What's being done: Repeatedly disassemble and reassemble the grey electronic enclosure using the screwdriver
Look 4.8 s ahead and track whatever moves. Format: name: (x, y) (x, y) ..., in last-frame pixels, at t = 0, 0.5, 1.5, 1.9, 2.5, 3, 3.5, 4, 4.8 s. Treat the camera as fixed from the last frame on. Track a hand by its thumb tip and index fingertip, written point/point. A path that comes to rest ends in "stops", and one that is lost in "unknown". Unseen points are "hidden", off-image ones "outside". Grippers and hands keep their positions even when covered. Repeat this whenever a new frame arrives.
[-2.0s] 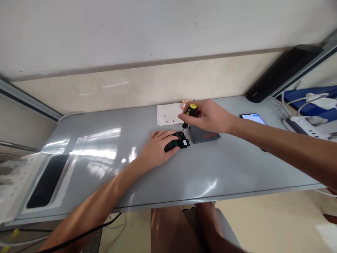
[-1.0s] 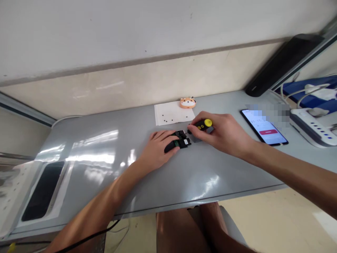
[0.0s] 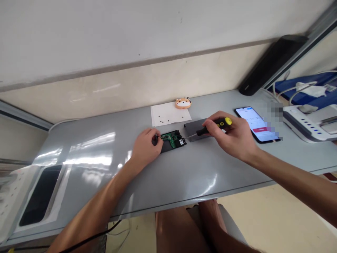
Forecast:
black and yellow screwdriver: (209, 129) (200, 130) (207, 132) (207, 133) (212, 129) (199, 132) (196, 139) (196, 142) (200, 136)
black tray with green circuit board: (172, 141) (172, 143) (166, 151) (165, 151) (169, 145) stops
left hand: (158, 139)/(159, 139) (159, 140)/(162, 140) (157, 141)/(161, 142) (166, 157)/(171, 134) (174, 153)/(173, 133) stops
right hand: (201, 121)/(205, 129) (193, 123)/(197, 130) (199, 124)/(203, 132) (199, 124)/(202, 132) (204, 119)/(206, 129) (191, 126)/(195, 133) (189, 137)/(191, 141) (189, 140)/(191, 145) (193, 133)/(195, 138)

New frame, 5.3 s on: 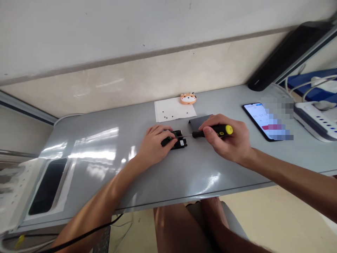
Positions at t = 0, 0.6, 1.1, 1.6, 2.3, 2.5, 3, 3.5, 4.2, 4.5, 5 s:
black and yellow screwdriver: (208, 132) (210, 125) (209, 124) (206, 122) (201, 126) (200, 125) (190, 120) (192, 119) (191, 118) (191, 118) (194, 116)
left hand: (174, 138)/(174, 140) (173, 138)/(173, 139) (174, 138)/(174, 139) (178, 146)/(177, 131) (178, 148)/(179, 134) (178, 148)/(178, 134) (178, 148)/(179, 133) (178, 148)/(180, 133) (178, 145)/(179, 132) (178, 145)/(178, 133) (169, 137)/(170, 133)
right hand: (199, 128)/(202, 135) (204, 114)/(207, 124) (204, 112)/(206, 123) (199, 111)/(202, 121) (191, 117)/(197, 126) (190, 119)/(196, 126) (178, 122)/(187, 126) (192, 131)/(188, 129) (185, 123)/(190, 127) stops

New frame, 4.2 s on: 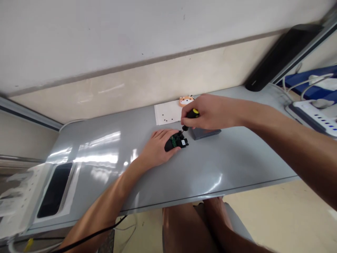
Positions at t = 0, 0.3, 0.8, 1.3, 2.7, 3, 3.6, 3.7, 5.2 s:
left hand: (178, 147)/(179, 134) (178, 147)/(178, 136) (169, 140)/(170, 136) (160, 137)/(161, 138) (177, 147)/(177, 136) (178, 147)/(177, 135) (179, 147)/(178, 135) (179, 147)/(178, 135) (179, 145)/(178, 138)
right hand: (183, 126)/(189, 130) (184, 126)/(189, 131) (185, 125)/(191, 129) (184, 125)/(190, 129) (188, 125)/(192, 129) (186, 126)/(192, 130) (185, 126)/(191, 130) (185, 127)/(191, 130) (191, 94)/(190, 112)

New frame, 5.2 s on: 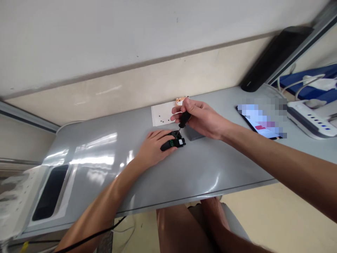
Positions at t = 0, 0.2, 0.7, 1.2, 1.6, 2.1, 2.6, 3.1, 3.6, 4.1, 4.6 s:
right hand: (183, 96)/(185, 114) (186, 88)/(187, 115) (179, 99)/(191, 110) (186, 86)/(191, 112) (188, 93)/(183, 110) (189, 86)/(180, 103) (183, 92)/(189, 112) (173, 98)/(185, 112) (179, 95)/(183, 107) (181, 92)/(181, 106) (185, 95)/(186, 108)

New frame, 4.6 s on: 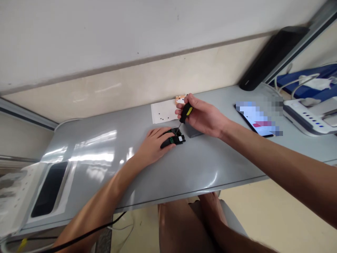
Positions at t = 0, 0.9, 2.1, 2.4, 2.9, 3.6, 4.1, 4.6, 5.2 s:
black and yellow screwdriver: (185, 115) (188, 116) (189, 115) (190, 114) (188, 113) (188, 111) (186, 112) (207, 95) (201, 102)
left hand: (174, 143)/(176, 137) (174, 144)/(175, 137) (174, 144)/(176, 137) (174, 143)/(175, 137) (173, 143)/(175, 137) (173, 144)/(175, 137) (173, 144)/(175, 137) (172, 143)/(175, 136) (155, 126)/(160, 127)
right hand: (186, 91)/(186, 104) (184, 89)/(193, 106) (181, 93)/(192, 108) (191, 90)/(184, 101) (187, 95)/(182, 106) (195, 83)/(178, 100) (181, 94)/(181, 110) (213, 68)/(207, 91) (202, 82)/(200, 100)

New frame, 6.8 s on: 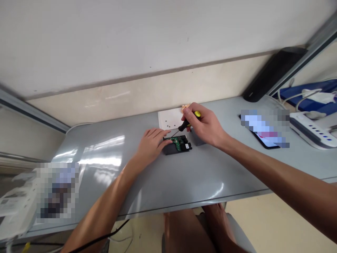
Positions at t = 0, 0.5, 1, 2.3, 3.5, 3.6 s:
black and yellow screwdriver: (186, 124) (185, 123) (182, 123) (179, 120) (176, 118) (174, 117)
left hand: (170, 138)/(170, 134) (165, 134)/(166, 141) stops
right hand: (181, 108)/(185, 120) (180, 107)/(184, 120) (175, 109)/(181, 122) (173, 98)/(178, 112) (173, 93)/(168, 109) (174, 96)/(168, 108)

